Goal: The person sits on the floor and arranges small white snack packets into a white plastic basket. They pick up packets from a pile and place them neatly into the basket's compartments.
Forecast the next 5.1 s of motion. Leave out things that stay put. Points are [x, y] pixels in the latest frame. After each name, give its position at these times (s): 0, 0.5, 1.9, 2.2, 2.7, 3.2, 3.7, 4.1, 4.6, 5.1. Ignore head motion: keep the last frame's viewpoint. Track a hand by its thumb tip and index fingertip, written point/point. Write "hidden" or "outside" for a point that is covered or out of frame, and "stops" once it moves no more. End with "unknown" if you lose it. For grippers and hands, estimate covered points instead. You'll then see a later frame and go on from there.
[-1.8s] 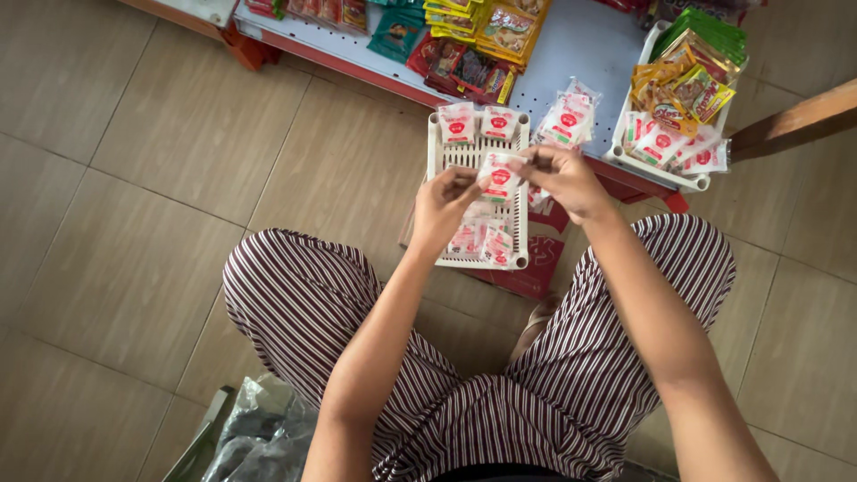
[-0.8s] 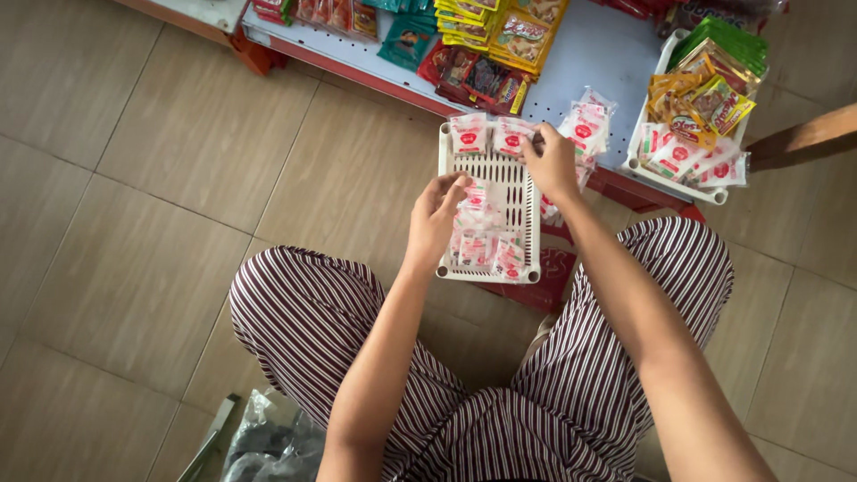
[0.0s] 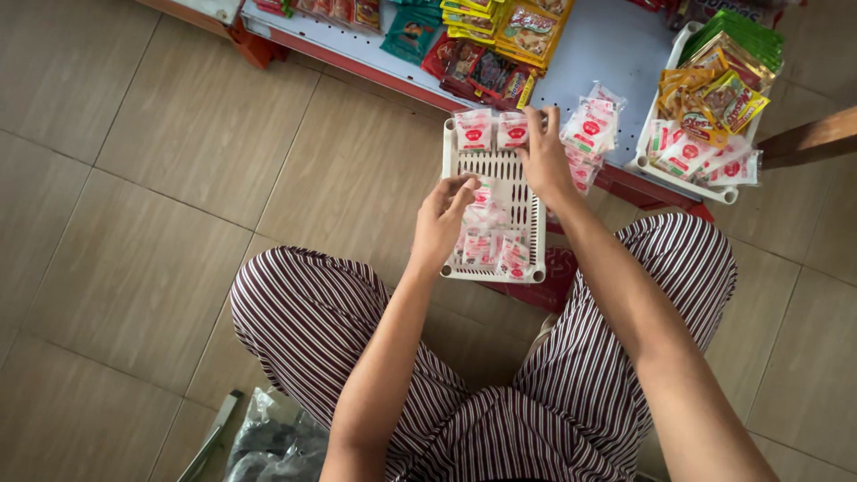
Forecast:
small white packet with red logo: [481, 198] [481, 198] [514, 195] [517, 189] [516, 143] [516, 139] [515, 153] stops
small white packet with red logo: hidden hidden hidden hidden [484, 208] [484, 208] [484, 208] [477, 224] [500, 201] [508, 205]
left hand: [469, 184]/[473, 178] [469, 183]/[473, 178] [495, 207]/[492, 195] [487, 198]/[488, 187] [454, 175]/[472, 175] [455, 175]/[475, 178] [444, 174]/[464, 177] [432, 170]/[451, 169] [472, 192]/[481, 191] [494, 203]/[486, 191]
right hand: [519, 151]/[526, 110] [512, 155]/[523, 100] [528, 189]/[525, 189] [531, 181]/[527, 174] [523, 144]/[523, 140] [525, 135]/[533, 129] [529, 146]/[533, 138] [475, 238]/[461, 218] [511, 205]/[507, 181] [522, 189]/[516, 187]

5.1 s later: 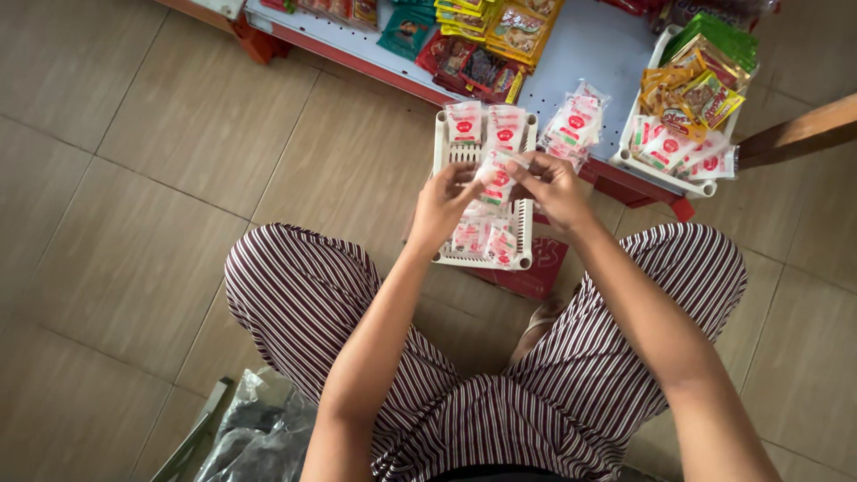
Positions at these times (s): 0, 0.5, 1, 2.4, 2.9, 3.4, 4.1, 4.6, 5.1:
small white packet with red logo: [498, 178] [486, 174] [485, 166] [468, 127] stops
small white packet with red logo: hidden hidden hidden [472, 192] [472, 192] [481, 187] [491, 176] [488, 176] [510, 134]
left hand: [485, 177]/[478, 167] [477, 174]/[468, 160] [475, 181]/[462, 161] [431, 157]/[427, 147] [436, 159]/[439, 150] [444, 171]/[450, 171] [478, 169]/[481, 166] [483, 179]/[473, 167] [463, 158]/[451, 134]
right hand: [512, 166]/[507, 165] [506, 172]/[502, 165] [503, 160]/[502, 158] [467, 148]/[478, 120] [501, 174]/[502, 162] [505, 190]/[510, 181] [510, 185]/[520, 156] [506, 172]/[504, 167] [529, 134]/[527, 138]

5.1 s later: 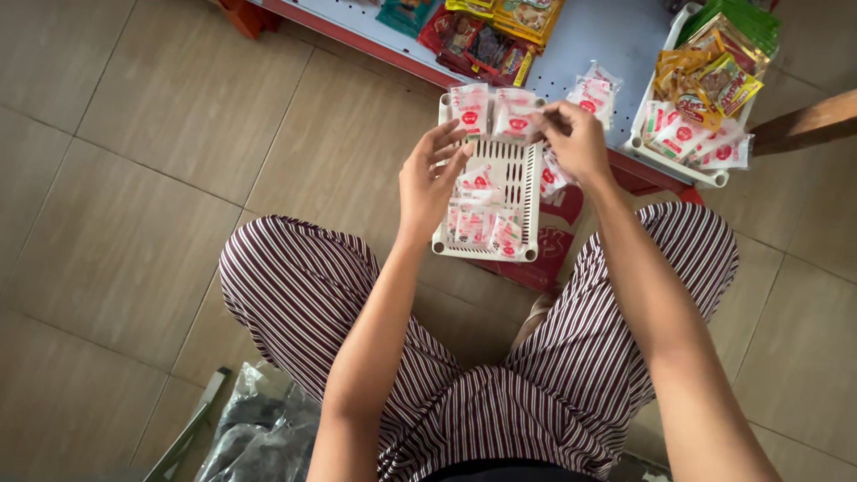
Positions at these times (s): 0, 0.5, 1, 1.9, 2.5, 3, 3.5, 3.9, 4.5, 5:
small white packet with red logo: [479, 183] [479, 183] [479, 183] [479, 183] [484, 192] [510, 175] [496, 150] [481, 135] [477, 122] [474, 123]
left hand: [468, 147]/[455, 121] [467, 145]/[456, 122] [467, 147]/[456, 127] [467, 149]/[459, 132] [447, 142]/[446, 131] [488, 171]/[483, 156] [482, 180]/[458, 159] [447, 161]/[443, 145] [459, 167]/[451, 133] [463, 169]/[457, 135]
right hand: [535, 120]/[533, 123] [526, 126]/[533, 120] [506, 146]/[515, 99] [505, 148]/[518, 96] [495, 185]/[498, 172] [530, 148]/[519, 145] [507, 160]/[506, 146] [487, 142]/[493, 138] [475, 142]/[502, 99] [473, 145]/[499, 94]

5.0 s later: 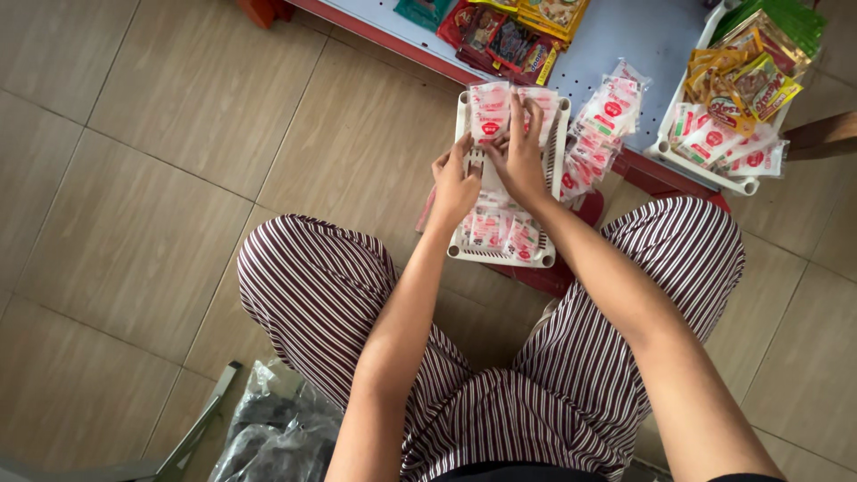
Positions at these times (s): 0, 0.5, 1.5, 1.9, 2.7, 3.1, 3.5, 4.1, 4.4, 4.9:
small white packet with red logo: [522, 241] [522, 241] [528, 216] [531, 196] [532, 174] [553, 138] [528, 136] [521, 140] [525, 136] [527, 130]
left hand: [475, 169]/[470, 134] [472, 156]/[467, 133] [477, 188]/[488, 177] [516, 205]/[514, 169] [511, 191]/[504, 181] [479, 168]/[478, 155] [457, 166]/[456, 148] [464, 164]/[466, 150] [465, 165]/[468, 151] [468, 168]/[475, 155]
right hand: [487, 146]/[517, 93] [513, 153]/[540, 103] [539, 215]/[540, 199] [545, 187]/[534, 173] [547, 172]/[546, 170] [576, 138]/[576, 139] [542, 134]/[541, 133] [513, 161]/[518, 139] [515, 155]/[518, 130] [525, 146]/[525, 123]

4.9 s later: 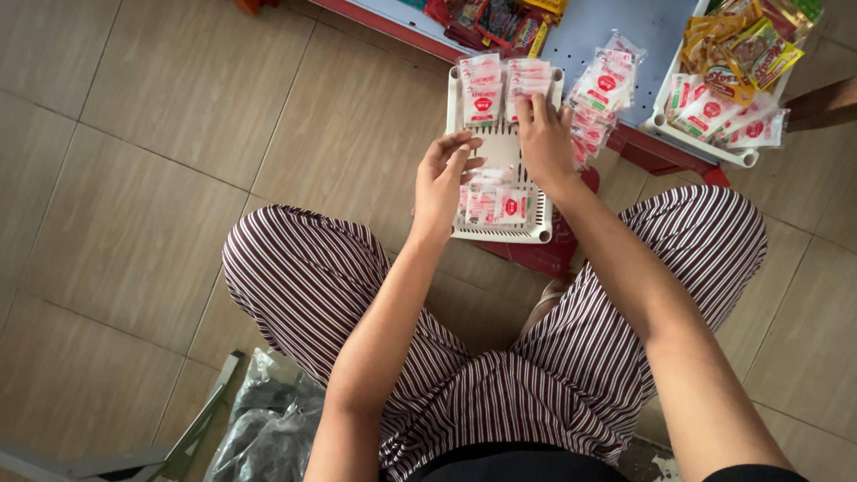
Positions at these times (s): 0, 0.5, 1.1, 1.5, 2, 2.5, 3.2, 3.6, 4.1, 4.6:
small white packet with red logo: [512, 206] [512, 206] [512, 206] [512, 206] [512, 206] [509, 214] [517, 158] [512, 170] [523, 111] [487, 110]
left hand: [463, 148]/[469, 135] [465, 149]/[472, 137] [465, 151]/[472, 139] [465, 149]/[472, 139] [459, 142]/[467, 134] [447, 136]/[455, 124] [511, 170]/[498, 155] [497, 164]/[493, 155] [430, 120]/[450, 118] [445, 118]/[464, 120]
right hand: [522, 125]/[520, 101] [518, 129]/[510, 117] [519, 137]/[498, 115] [517, 138]/[500, 122] [522, 135]/[499, 116] [505, 214]/[509, 178] [531, 162]/[528, 145] [525, 156]/[520, 147] [530, 115]/[535, 107] [490, 116]/[505, 95]

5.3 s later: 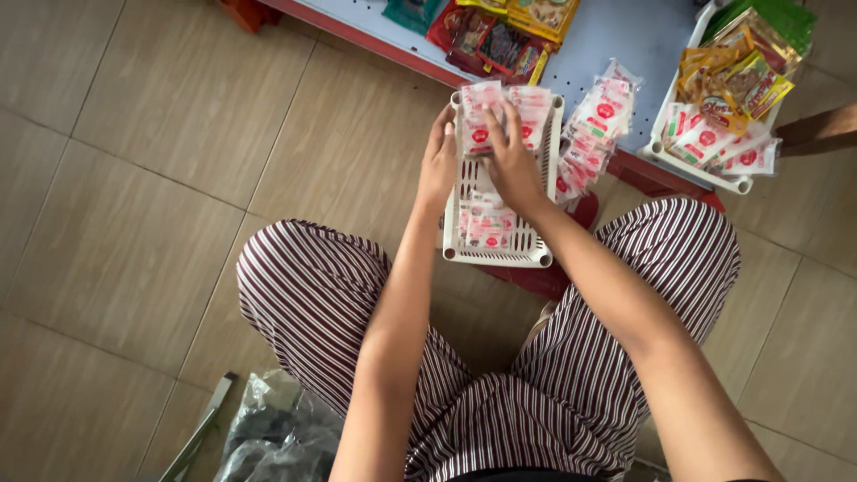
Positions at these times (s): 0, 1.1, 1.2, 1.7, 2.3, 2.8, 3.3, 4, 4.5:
left hand: [449, 129]/[450, 106] [458, 133]/[451, 100] [458, 134]/[451, 101] [462, 141]/[453, 98] [458, 144]/[442, 96] [457, 142]/[445, 103] [456, 140]/[451, 114] [460, 146]/[461, 117] [447, 146]/[455, 122]
right hand: [481, 161]/[487, 107] [478, 155]/[481, 100] [488, 145]/[481, 102] [503, 141]/[480, 76] [475, 147]/[491, 84] [478, 147]/[482, 94] [476, 147]/[483, 106] [478, 144]/[480, 117] [478, 143]/[482, 110]

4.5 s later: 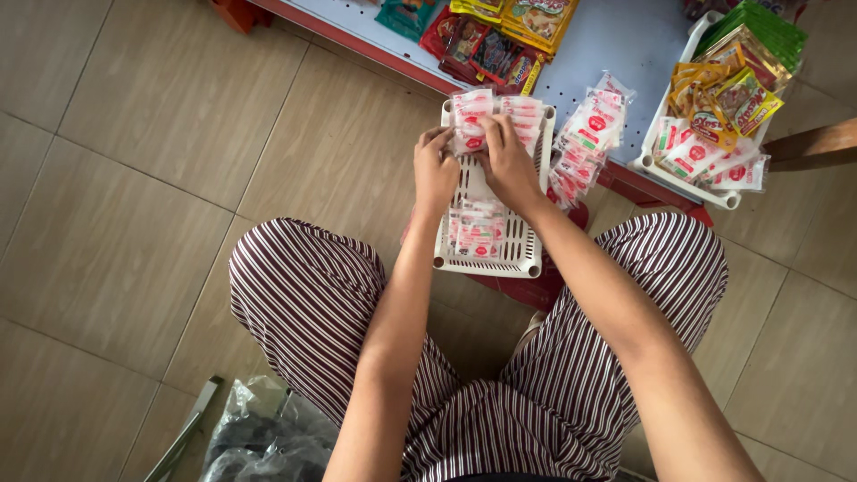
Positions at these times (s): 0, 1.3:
left hand: [444, 154]/[452, 131] [465, 155]/[443, 112]
right hand: [475, 153]/[479, 120] [494, 113]/[493, 112]

